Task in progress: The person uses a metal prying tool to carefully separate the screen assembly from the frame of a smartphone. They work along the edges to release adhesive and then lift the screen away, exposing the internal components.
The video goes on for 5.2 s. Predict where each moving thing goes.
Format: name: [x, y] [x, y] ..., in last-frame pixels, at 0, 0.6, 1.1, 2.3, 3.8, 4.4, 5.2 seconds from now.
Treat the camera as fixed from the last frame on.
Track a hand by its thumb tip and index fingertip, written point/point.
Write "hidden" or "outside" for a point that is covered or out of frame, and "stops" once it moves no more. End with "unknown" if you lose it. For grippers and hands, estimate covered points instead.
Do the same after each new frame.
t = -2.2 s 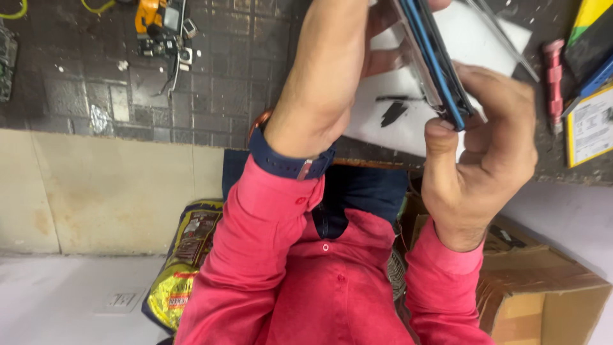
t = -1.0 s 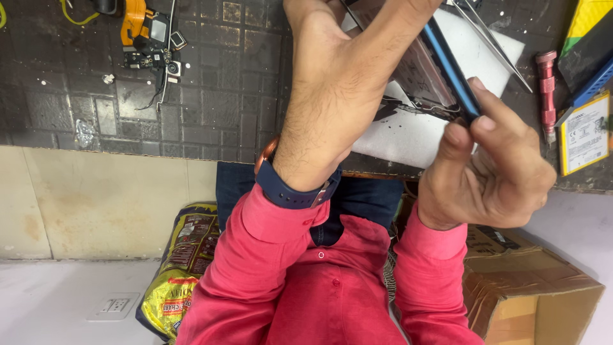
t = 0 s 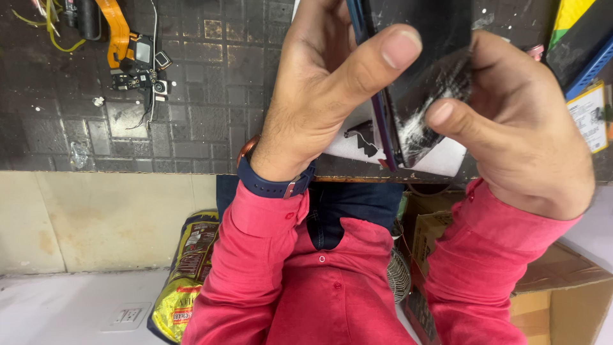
blue smartphone frame with battery: [375, 81] [379, 78] [378, 87] [371, 82] [374, 95] [344, 85] [300, 67]
cracked black phone screen: [423, 72] [506, 67] [498, 113] [414, 68] [390, 94] [377, 70] [346, 54]
metal tweezers: [472, 36] [472, 36] [472, 36] [472, 36] [472, 36] [472, 36] [460, 182]
left hand: [398, 48]/[381, 0] [370, 25]/[390, 11] [387, 36]/[391, 24] [374, 21]/[370, 38] [388, 40]/[381, 37] [348, 32]/[365, 24] [326, 45]/[343, 2]
right hand: [435, 110]/[423, 53] [497, 135]/[475, 76] [517, 134]/[479, 109] [429, 75]/[422, 55] [408, 156]/[417, 145] [502, 95]/[521, 71] [458, 184]/[489, 188]

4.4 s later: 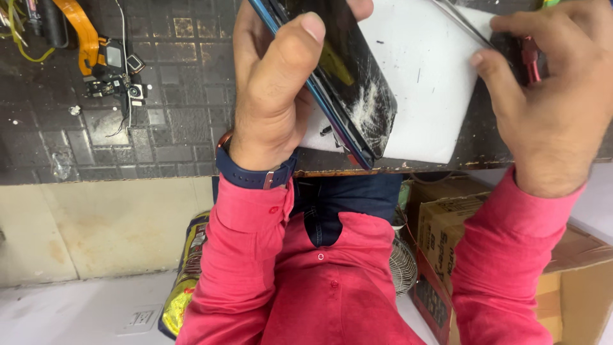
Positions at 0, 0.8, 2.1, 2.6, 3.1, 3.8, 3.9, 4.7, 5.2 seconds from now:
blue smartphone frame with battery: [314, 84] [266, 69] [258, 70] [268, 83] [267, 86] [280, 93] [265, 85] [216, 80] [252, 87]
cracked black phone screen: [347, 67] [314, 51] [312, 49] [308, 56] [304, 58] [310, 64] [304, 58] [284, 55] [337, 64]
metal tweezers: [462, 21] [448, 177] [489, 138] [483, 106] [490, 106] [427, 75] [401, 100] [416, 44] [440, 62]
left hand: [309, 29]/[331, 18] [288, 45]/outside [295, 63]/[294, 9] [316, 70]/[257, 21] [319, 83]/[258, 30] [332, 89]/[278, 25] [314, 87]/[260, 28] [259, 77]/[293, 34] [281, 82]/[285, 14]
right hand: [494, 81]/[511, 54] [450, 178]/[482, 181] [472, 157]/[494, 127] [465, 120]/[476, 117] [459, 111]/[475, 111] [409, 111]/[398, 98] [403, 123]/[396, 109] [368, 98]/[378, 69] [409, 110]/[383, 78]

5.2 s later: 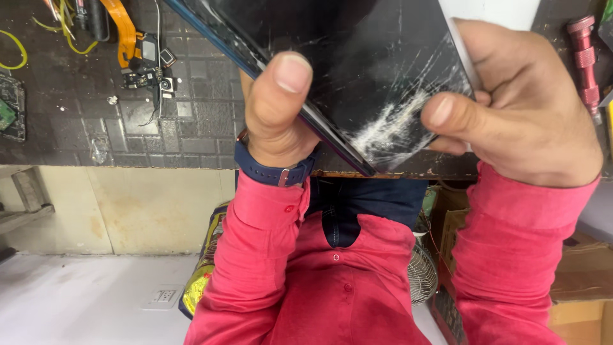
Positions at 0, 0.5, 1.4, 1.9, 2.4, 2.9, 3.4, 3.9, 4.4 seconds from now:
blue smartphone frame with battery: [266, 79] [312, 86] [356, 92] [375, 93] [339, 79] [364, 69] [374, 66] [381, 70] [380, 71]
cracked black phone screen: [354, 58] [430, 67] [505, 57] [479, 54] [436, 66] [460, 54] [509, 63] [512, 66] [495, 64]
metal tweezers: [464, 58] hidden hidden [550, 61] [482, 39] hidden hidden hidden hidden
left hand: [295, 75]/[305, 4] [292, 46]/[304, 27] [363, 9]/[359, 27] [395, 29]/[362, 30] [354, 6]/[345, 2] [373, 36]/[357, 14] [389, 41]/[367, 19] [399, 39]/[377, 18] [393, 38]/[372, 25]
right hand: [428, 110]/[405, 74] [498, 132]/[451, 77] [576, 119]/[551, 43] [546, 116]/[513, 41] [443, 125]/[408, 81] [443, 120]/[427, 70] [455, 126]/[499, 52] [456, 125]/[492, 54] [461, 113]/[498, 31]

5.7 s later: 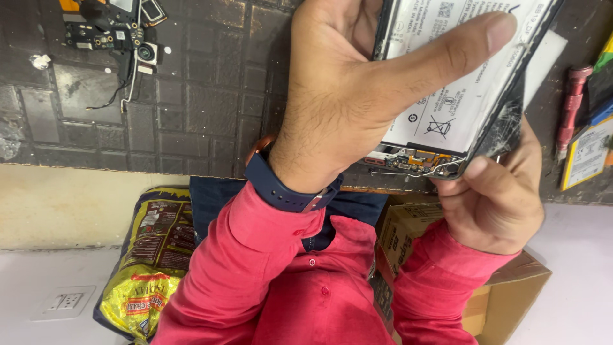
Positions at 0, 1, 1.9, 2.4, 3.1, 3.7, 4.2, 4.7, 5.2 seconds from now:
blue smartphone frame with battery: [452, 77] [458, 80] [458, 78] [460, 77] [454, 77] [454, 77] [454, 75] [466, 69] [438, 65]
cracked black phone screen: [508, 105] [525, 88] [516, 90] [521, 75] [531, 72] [547, 69] [549, 68] [536, 98] [523, 61]
left hand: [497, 63]/[473, 43] [504, 52]/[477, 37] [490, 42]/[463, 28] [492, 42]/[462, 31] [492, 39]/[470, 38] [490, 33]/[473, 33] [489, 39]/[470, 34] [475, 47]/[449, 44] [476, 23]/[453, 36]
right hand: [480, 156]/[472, 99] [479, 150]/[489, 82] [474, 147]/[486, 80] [480, 144]/[493, 77] [469, 147]/[498, 63] [486, 144]/[521, 63] [472, 153]/[514, 58] [475, 135]/[485, 78] [492, 117]/[487, 77]

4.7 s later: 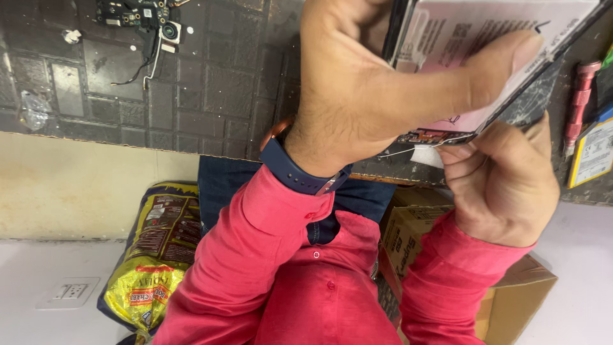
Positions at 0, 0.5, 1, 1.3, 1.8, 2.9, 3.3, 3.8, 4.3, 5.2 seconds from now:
blue smartphone frame with battery: [474, 53] [448, 49] [437, 53] [428, 51] [432, 48] [440, 52] [438, 53] [436, 60] [444, 61] [431, 60]
cracked black phone screen: [536, 91] [525, 54] [501, 90] [507, 62] hidden [487, 64] [494, 63] [490, 65] [497, 67] [483, 68]
metal tweezers: hidden hidden [580, 155] [557, 185] [568, 156] [507, 199] [483, 175] [562, 164] [537, 124] [436, 132]
left hand: [483, 31]/[459, 29] [484, 9]/[463, 21] [467, 11]/[449, 13] [464, 11]/[447, 17] [462, 3]/[443, 12] [476, 30]/[462, 28] [462, 38]/[472, 17] [486, 20]/[463, 28] [484, 14]/[458, 17] [472, 34]/[461, 29]
right hand: [478, 127]/[488, 73] [496, 108]/[491, 71] [476, 128]/[581, 120] [477, 103]/[524, 147] [451, 121]/[519, 147] [468, 105]/[484, 165] [461, 95]/[469, 149] [513, 104]/[524, 124] [462, 124]/[480, 121] [454, 120]/[451, 118]

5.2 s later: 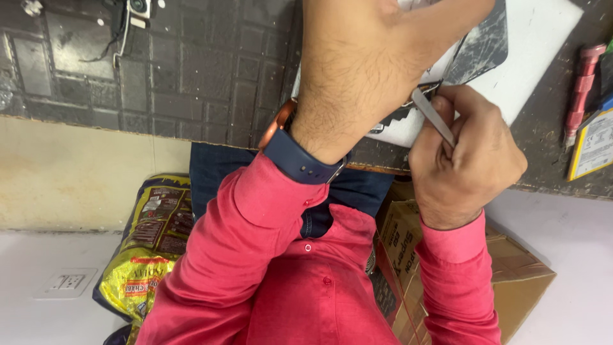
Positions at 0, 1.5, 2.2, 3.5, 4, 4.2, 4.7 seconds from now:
blue smartphone frame with battery: [426, 38] [432, 29] outside [313, 11] [367, 14] [379, 17] [386, 18]
cracked black phone screen: [481, 43] [499, 69] outside hidden outside stops
metal tweezers: [434, 117] outside outside hidden hidden outside [559, 74]
left hand: [469, 6]/[457, 1] outside outside outside outside outside outside
right hand: [453, 104]/[450, 101] [572, 13]/[551, 15] [611, 47]/outside outside outside/[589, 61] outside/[566, 92] [441, 117]/[435, 117]

